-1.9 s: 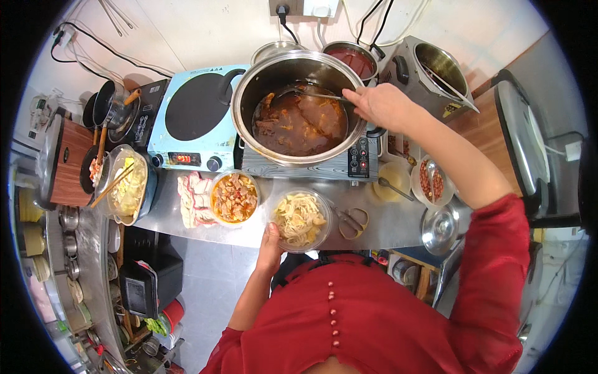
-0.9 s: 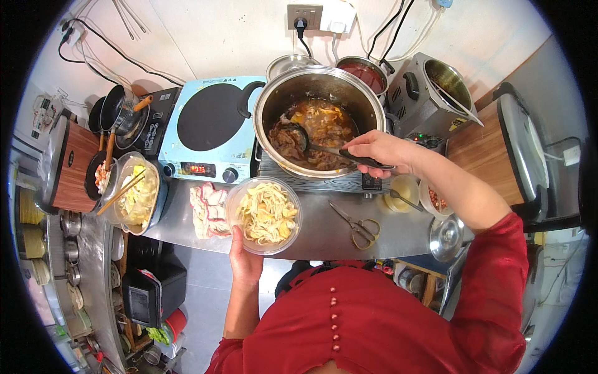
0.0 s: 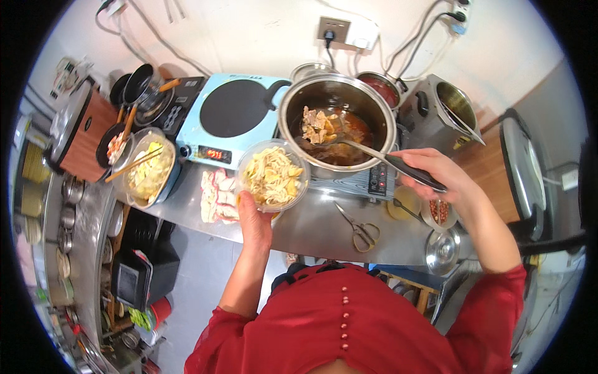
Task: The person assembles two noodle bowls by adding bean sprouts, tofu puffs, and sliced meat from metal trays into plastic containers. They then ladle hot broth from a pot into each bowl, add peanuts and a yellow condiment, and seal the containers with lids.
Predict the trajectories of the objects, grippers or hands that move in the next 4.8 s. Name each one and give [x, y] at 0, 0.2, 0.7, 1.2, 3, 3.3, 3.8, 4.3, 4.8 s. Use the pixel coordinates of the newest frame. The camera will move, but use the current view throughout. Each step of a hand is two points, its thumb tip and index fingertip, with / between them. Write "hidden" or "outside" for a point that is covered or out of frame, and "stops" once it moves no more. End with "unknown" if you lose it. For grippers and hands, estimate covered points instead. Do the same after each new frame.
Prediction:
large clear plastic bowl of food: [273, 176] [271, 174] [259, 180] [257, 177] [263, 191] [266, 185] [266, 181] [264, 179] [261, 180]
metal ladle with black handle: [372, 152] [351, 166] [300, 165] [305, 180] [375, 140] [374, 144] [319, 178] [302, 169] [337, 126]
left hand: [240, 190]/[253, 178] [241, 188]/[254, 178] [228, 198]/[240, 184] [224, 196]/[236, 179] [224, 211]/[243, 188] [230, 203]/[247, 183] [231, 195]/[247, 179] [226, 194]/[245, 178] [225, 197]/[239, 180]
right hand: [406, 155]/[390, 159] [406, 169]/[386, 172] [369, 207]/[350, 177] [374, 224]/[355, 192] [396, 141]/[387, 145] [407, 146]/[394, 151] [376, 192]/[358, 185] [361, 218]/[344, 185] [382, 172]/[375, 140]

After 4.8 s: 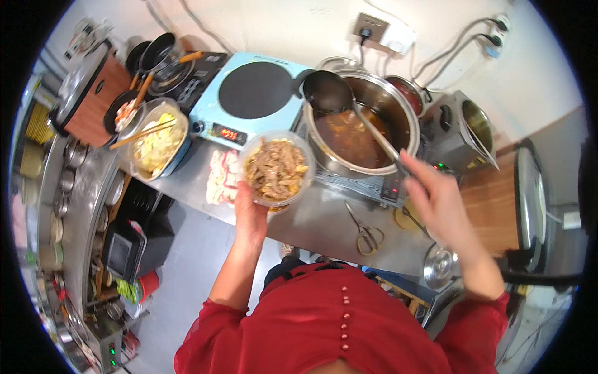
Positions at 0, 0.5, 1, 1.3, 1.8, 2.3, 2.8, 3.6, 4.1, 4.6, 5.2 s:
large clear plastic bowl of food: [277, 168] [274, 171] [280, 171] [284, 171] [282, 167] [261, 166] [255, 168] [269, 171] [278, 171] [269, 172] [284, 165]
metal ladle with black handle: [369, 127] [393, 138] [395, 156] [370, 169] [338, 170] [436, 114] [424, 110] [445, 113] [360, 172] [330, 167] [345, 156]
left hand: [237, 181]/[252, 165] [233, 185]/[249, 168] [240, 184]/[258, 168] [244, 182]/[261, 166] [241, 177]/[259, 164] [220, 181]/[240, 164] [215, 182]/[236, 165] [230, 187]/[250, 168] [239, 184]/[255, 167] [230, 185]/[249, 167] [243, 174]/[262, 159]
right hand: [405, 181]/[403, 148] [411, 151]/[406, 146] [429, 165]/[413, 165] [422, 185]/[402, 181] [394, 224]/[385, 191] [449, 164]/[451, 144] [426, 125]/[427, 128] [464, 124]/[458, 131] [420, 195]/[398, 185] [384, 196]/[365, 179] [400, 189]/[380, 170]

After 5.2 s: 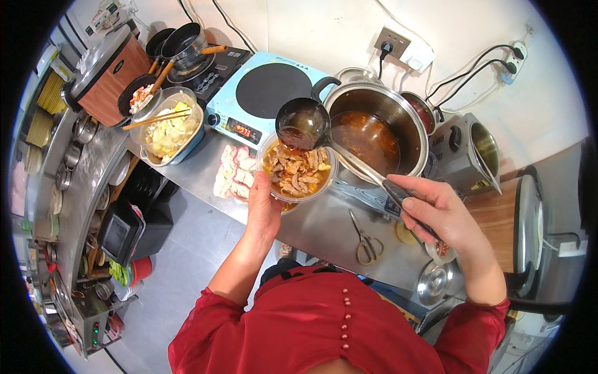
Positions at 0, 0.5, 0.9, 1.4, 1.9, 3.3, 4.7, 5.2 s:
large clear plastic bowl of food: [297, 167] [295, 160] [294, 174] [304, 198] [317, 206] [275, 188] [294, 171] [324, 211]
metal ladle with black handle: [359, 165] [400, 156] [397, 145] [391, 150] [409, 143] [435, 133] [392, 165] [402, 153]
left hand: [257, 171]/[275, 159] [253, 170]/[270, 154] [255, 186]/[267, 166] [263, 203]/[283, 189] [279, 210]/[292, 197] [235, 199]/[253, 182] [252, 179]/[273, 164] [289, 210]/[304, 195]
right hand: [408, 201]/[390, 182] [445, 190]/[426, 176] [421, 184]/[416, 161] [415, 184]/[409, 163] [429, 169]/[429, 154] [439, 141]/[436, 141] [435, 197]/[419, 186] [426, 186]/[433, 167]

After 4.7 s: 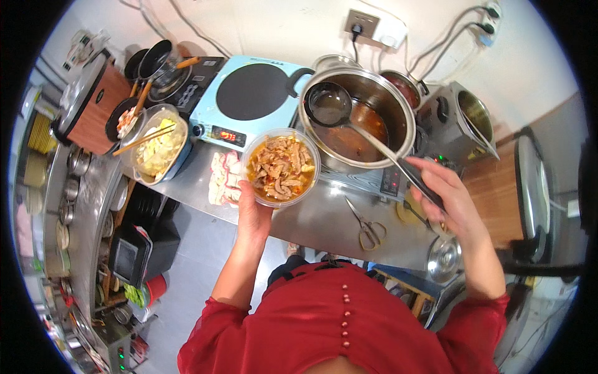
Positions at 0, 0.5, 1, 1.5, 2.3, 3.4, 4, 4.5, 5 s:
large clear plastic bowl of food: [280, 167] [317, 203] [344, 209] [331, 210] [344, 211] [383, 211] [373, 210] [375, 207] [378, 205]
metal ladle with black handle: [377, 145] [388, 132] [394, 136] stops
small dark spoon: [416, 214] [416, 214] [416, 214] [420, 211] [407, 211] [427, 218] [443, 213] stops
left hand: [238, 182]/[259, 164] [279, 206]/[295, 190] [309, 206]/[323, 197] [294, 209]/[312, 199] [311, 202]/[328, 198] [359, 195]/[368, 198] [349, 197]/[359, 196] unknown
right hand: [425, 172]/[408, 163] [418, 162]/[421, 142] [419, 225]/[419, 224] [431, 220]/[434, 216] [417, 219]/[415, 221] [437, 235]/[435, 230] [427, 222]/[441, 209] [424, 184]/[424, 179] [433, 183]/[432, 180]

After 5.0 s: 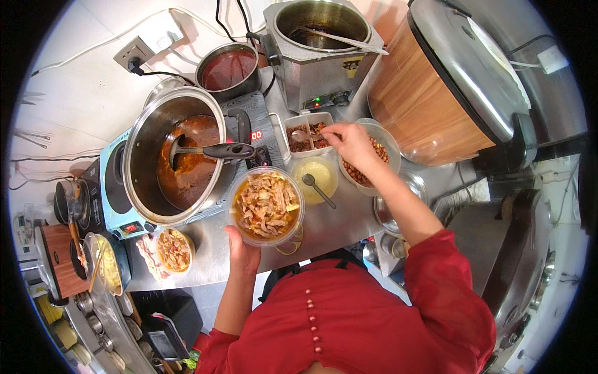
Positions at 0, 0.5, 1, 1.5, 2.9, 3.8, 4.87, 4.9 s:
large clear plastic bowl of food: [266, 210] [267, 206] [277, 192] [278, 190] [282, 184] [273, 189] [271, 195] [270, 195]
small shiny metal spoon: [312, 136] [312, 141] [309, 153] [324, 133] [303, 172] [331, 131] [327, 138] [327, 138]
right hand: [324, 137]/[323, 134] [325, 137]/[323, 134] [345, 154]/[337, 150] [354, 145]/[349, 138] [344, 182]/[334, 174] [348, 132]/[345, 130] [337, 143]/[333, 138] [337, 141]/[334, 137]

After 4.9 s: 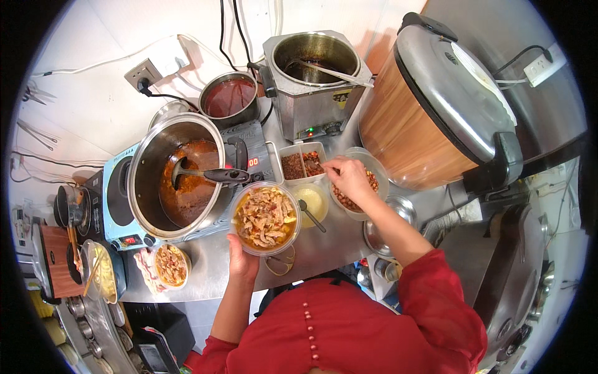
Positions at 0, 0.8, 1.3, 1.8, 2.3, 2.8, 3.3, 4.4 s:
large clear plastic bowl of food: [264, 218] [280, 207] [252, 240] [229, 266] [230, 257] [228, 257] [227, 262] [177, 154]
small dark spoon: [312, 216] [312, 216] [312, 216] [305, 215] [299, 213] [309, 215] stops
small shiny metal spoon: [319, 165] [307, 193] [313, 179] [317, 168] stops
slim all-metal ladle: [338, 74] [338, 74] [338, 74] [338, 74] [338, 74] [338, 74] [338, 74] [329, 56]
left hand: [226, 233]/[248, 213] [241, 220]/[262, 203] [216, 255]/[235, 235] [201, 277]/[213, 269] [205, 267]/[214, 260] [206, 264]/[217, 259] [198, 270]/[214, 256] [121, 173]/[158, 148]
right hand: [329, 169]/[325, 164] [344, 202]/[336, 193] [326, 176]/[323, 166] [301, 213]/[298, 207] [298, 224]/[293, 217] [247, 256]/[247, 256] [247, 264]/[243, 258] [336, 51]/[337, 52]

